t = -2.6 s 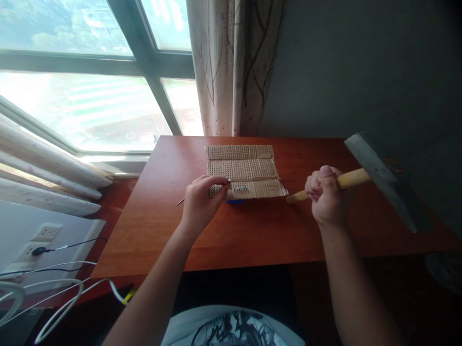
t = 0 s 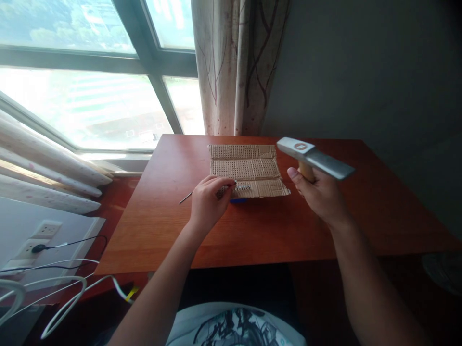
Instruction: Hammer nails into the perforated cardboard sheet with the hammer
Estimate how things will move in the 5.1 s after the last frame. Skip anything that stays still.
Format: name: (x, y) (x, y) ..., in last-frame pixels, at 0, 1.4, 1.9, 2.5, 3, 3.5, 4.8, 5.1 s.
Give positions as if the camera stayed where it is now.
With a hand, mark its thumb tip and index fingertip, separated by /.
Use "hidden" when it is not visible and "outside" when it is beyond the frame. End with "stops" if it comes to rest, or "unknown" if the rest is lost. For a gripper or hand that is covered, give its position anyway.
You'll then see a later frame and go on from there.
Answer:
wooden-handled hammer: (309, 172) (272, 181) (270, 183) (269, 183) (267, 187) (338, 151) (353, 166) (357, 169)
metal nail: (186, 198) (186, 198) (186, 198) (186, 198) (186, 198) (186, 198) hidden (190, 183)
left hand: (232, 186)/(235, 186) (233, 188)/(236, 188) (233, 194)/(233, 187) (234, 193)/(234, 187) (234, 193)/(233, 186) (234, 193)/(233, 187) (189, 193)/(189, 196) (191, 186)/(190, 181)
right hand: (289, 172)/(300, 187) (260, 184)/(277, 194) (258, 186)/(272, 196) (256, 186)/(270, 196) (256, 190)/(269, 198) (314, 144)/(318, 169) (329, 154)/(330, 181) (333, 155)/(335, 182)

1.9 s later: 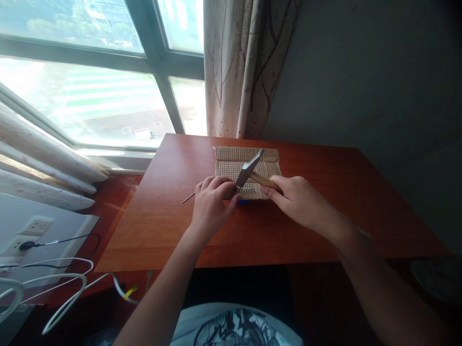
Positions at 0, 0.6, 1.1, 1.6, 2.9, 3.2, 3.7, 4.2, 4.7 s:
wooden-handled hammer: (274, 185) (273, 186) (271, 189) (341, 158) (353, 173) (357, 176) stops
metal nail: (188, 198) (188, 198) (188, 198) (188, 198) hidden (194, 183) (233, 184) stops
left hand: (237, 195)/(237, 188) (238, 195)/(238, 189) (238, 194)/(237, 188) (238, 194)/(237, 189) (192, 193)/(192, 195) (196, 186)/(194, 181) (233, 185)/(232, 184) stops
right hand: (263, 188)/(276, 198) (261, 188)/(274, 198) (260, 191)/(273, 200) (318, 150)/(321, 174) (332, 160)/(331, 186) (336, 161)/(336, 187) stops

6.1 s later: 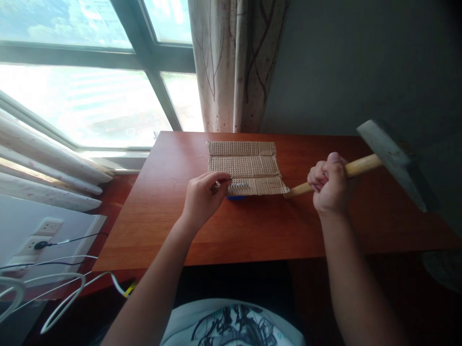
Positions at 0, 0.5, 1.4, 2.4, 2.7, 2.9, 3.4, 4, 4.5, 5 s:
wooden-handled hammer: (355, 168) (289, 171) (268, 175) (269, 174) (267, 181) (267, 181) (265, 184) (316, 180) (299, 192) (288, 191)
right hand: (330, 152)/(332, 181) (270, 173)/(284, 185) (251, 175)/(270, 187) (252, 173)/(270, 186) (249, 179)/(265, 192) (250, 180)/(264, 193) (248, 183)/(264, 194) (302, 163)/(307, 163) (289, 176)/(294, 173) (280, 172)/(280, 170)

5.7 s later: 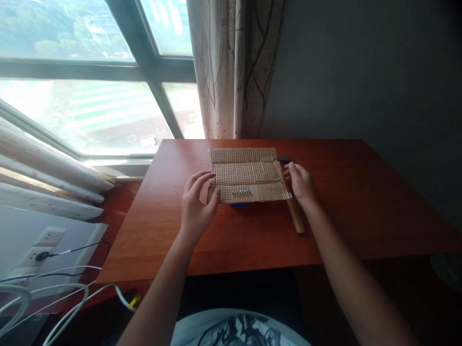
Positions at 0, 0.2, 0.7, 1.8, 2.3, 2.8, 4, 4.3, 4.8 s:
perforated cardboard sheet: (247, 175) (246, 175) (247, 177) (306, 150) (318, 156) (318, 161) stops
blue plastic container: (240, 205) (240, 204) (238, 206) (298, 180) (299, 179) (303, 185) (289, 174) stops
left hand: (218, 189)/(216, 176) (214, 184)/(207, 174) (218, 185)/(213, 175) (283, 166)/(283, 163) (300, 170)/(297, 165) unknown
right hand: (290, 163)/(283, 170) (281, 169)/(277, 172) (280, 179)/(275, 182) (327, 173)/(320, 172) (336, 175)/(330, 173) (347, 181)/(336, 181) (239, 174)/(241, 191) (238, 176)/(240, 191) (236, 177)/(239, 192)

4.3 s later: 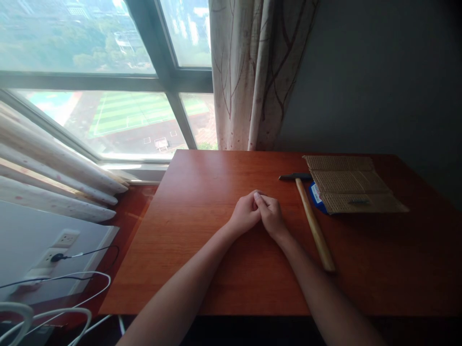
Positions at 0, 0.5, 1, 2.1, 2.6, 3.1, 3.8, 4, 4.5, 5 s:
left hand: (263, 206)/(266, 204) (263, 205)/(270, 197) (262, 207)/(270, 198) (259, 200)/(264, 199) (260, 198)/(259, 203) (263, 198)/(263, 192) (259, 198)/(261, 191) (259, 200)/(262, 186) (274, 201)/(277, 197) (324, 184)/(317, 183)
right hand: (256, 194)/(257, 211) (254, 196)/(256, 212) (254, 197)/(255, 213) (260, 190)/(256, 202) (257, 192)/(253, 201) (257, 191)/(252, 192) (257, 193)/(249, 193) (258, 194)/(251, 194) (347, 220)/(340, 214) (383, 203)/(368, 196)

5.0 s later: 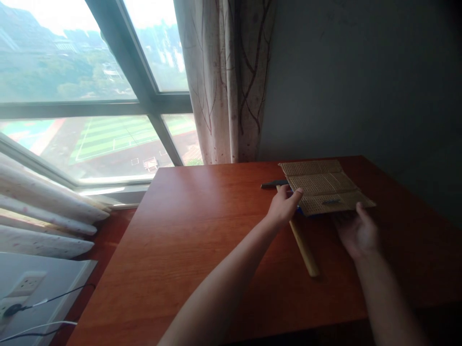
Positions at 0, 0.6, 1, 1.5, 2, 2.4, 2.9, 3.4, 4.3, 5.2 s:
wooden-handled hammer: (296, 229) (293, 221) (265, 226) (189, 248) (161, 252) (157, 254) (155, 257) (156, 257) (156, 251) (156, 251)
perforated cardboard sheet: (323, 185) (324, 185) (324, 185) (324, 185) (324, 185) (324, 185) (324, 185) (324, 185) (325, 184) (244, 177)
blue plastic container: (300, 209) (297, 203) (297, 203) (297, 203) (297, 203) (297, 203) (297, 203) (297, 203) (306, 212) (237, 205)
left hand: (302, 190)/(298, 189) (276, 205)/(277, 201) (260, 199)/(251, 193) (194, 208)/(186, 200) (165, 216)/(155, 209) (161, 217)/(151, 212) (160, 220)/(152, 220) (163, 220)/(151, 222) (302, 192)/(294, 190) (224, 191)/(221, 184)
right hand: (356, 202)/(344, 197) (299, 239)/(303, 231) (266, 251)/(269, 228) (245, 259)/(241, 239) (285, 242)/(280, 236) (291, 241)/(286, 235) (293, 240)/(289, 233) (302, 239)/(298, 231) (364, 203)/(349, 202) (260, 193)/(253, 192)

